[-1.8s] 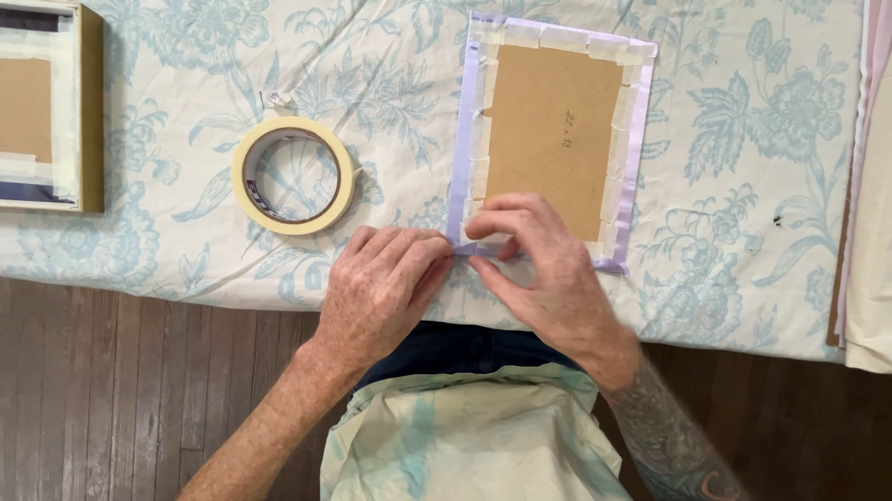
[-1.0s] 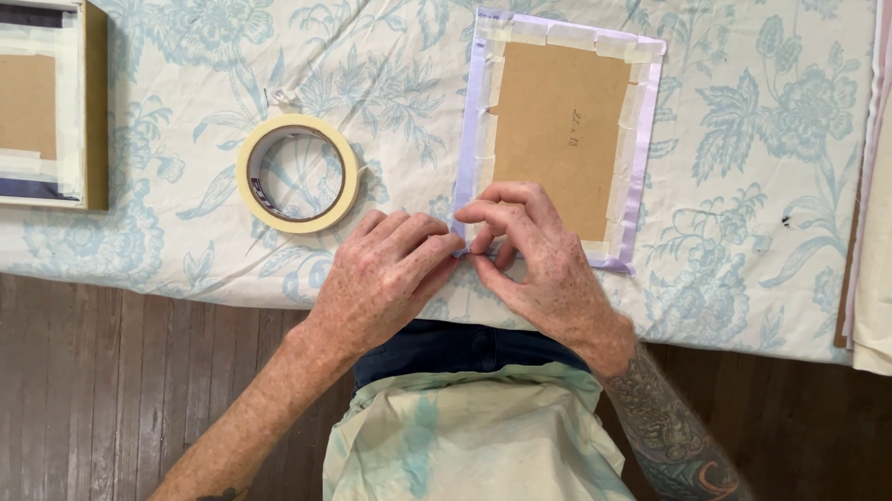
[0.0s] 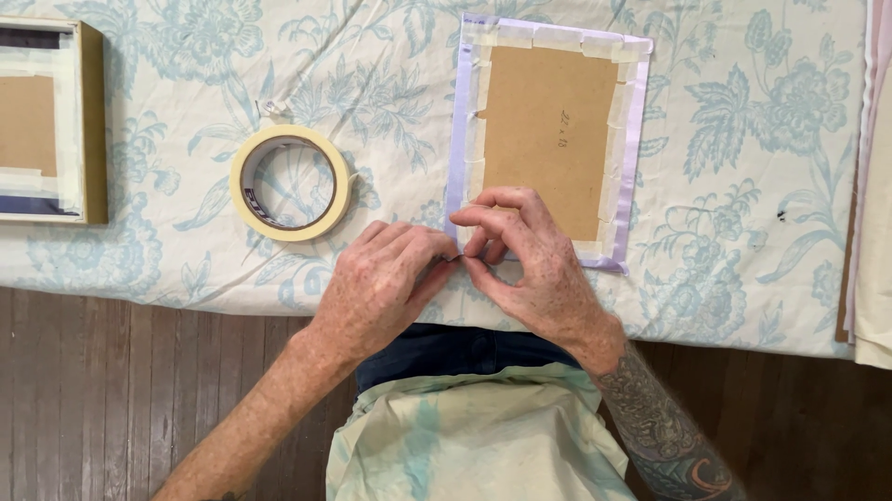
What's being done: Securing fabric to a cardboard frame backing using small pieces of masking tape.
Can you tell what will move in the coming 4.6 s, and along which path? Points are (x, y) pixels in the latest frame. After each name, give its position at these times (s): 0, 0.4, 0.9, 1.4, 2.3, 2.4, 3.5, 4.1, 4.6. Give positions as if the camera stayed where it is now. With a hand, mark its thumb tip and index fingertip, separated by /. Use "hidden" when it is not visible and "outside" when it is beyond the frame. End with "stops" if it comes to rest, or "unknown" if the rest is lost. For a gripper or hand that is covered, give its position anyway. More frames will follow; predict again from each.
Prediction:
small piece of masking tape: hidden hidden hidden hidden (453, 219) (450, 220) (452, 213) (493, 241) (464, 248)
left hand: (452, 259)/(446, 254) (449, 259)/(434, 237) (448, 251)/(438, 255) (453, 256)/(451, 247) (453, 253)/(440, 248) (452, 254)/(438, 248) (446, 253)/(448, 242) (441, 250)/(437, 229) (440, 243)/(440, 227)
right hand: (471, 250)/(456, 222) (469, 249)/(454, 208) (467, 247)/(453, 208) (470, 250)/(457, 210) (466, 251)/(457, 212) (466, 250)/(453, 213) (465, 246)/(453, 208) (495, 254)/(492, 220) (474, 264)/(474, 243)

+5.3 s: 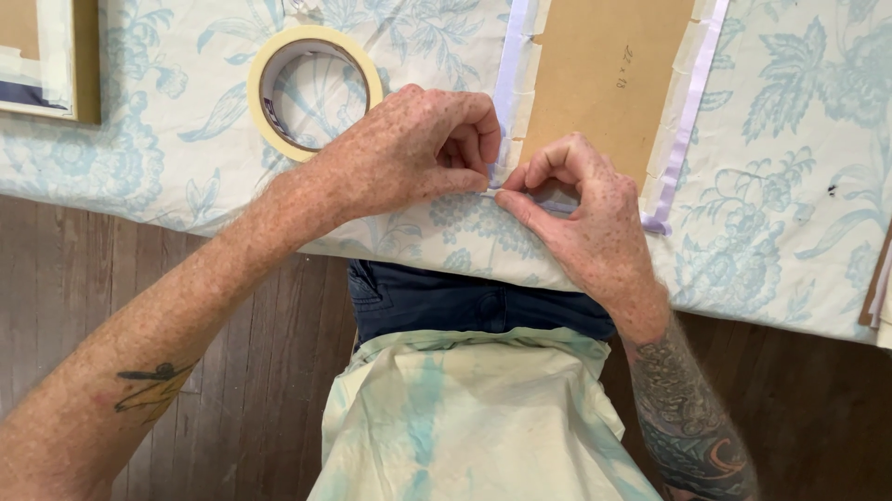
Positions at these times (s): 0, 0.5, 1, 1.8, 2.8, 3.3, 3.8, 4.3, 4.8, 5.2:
left hand: (481, 183)/(482, 169) (479, 183)/(482, 169) (478, 183)/(481, 170) (476, 182)/(481, 169) (479, 188)/(481, 171) (470, 179)/(485, 164) (478, 191)/(490, 164) (471, 191)/(491, 151) (467, 193)/(492, 161) (470, 193)/(492, 161)
right hand: (498, 196)/(530, 187) (497, 194)/(522, 192) (498, 201)/(527, 192) (493, 195)/(528, 202) (494, 189)/(523, 194) (491, 189)/(523, 191) (493, 188)/(522, 189) (510, 193)/(523, 178) (548, 195)/(535, 154) (504, 195)/(509, 178)

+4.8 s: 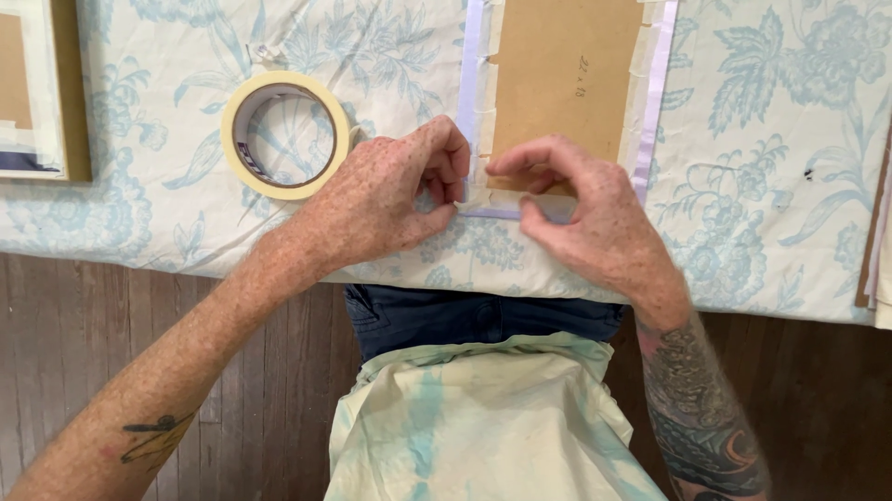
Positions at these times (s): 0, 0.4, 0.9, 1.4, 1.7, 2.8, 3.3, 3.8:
left hand: (439, 213)/(457, 180) (441, 213)/(456, 181) (464, 207)/(455, 200) (466, 195)/(456, 196) (474, 190)/(472, 188) (462, 187)/(456, 185) (467, 187)/(454, 182) (465, 200)/(457, 182)
right hand: (517, 207)/(498, 171) (474, 212)/(476, 195) (478, 213)/(474, 193) (470, 212)/(481, 203) (469, 207)/(491, 196) (470, 204)/(493, 201) (470, 203)/(499, 203) (473, 201)/(510, 205)

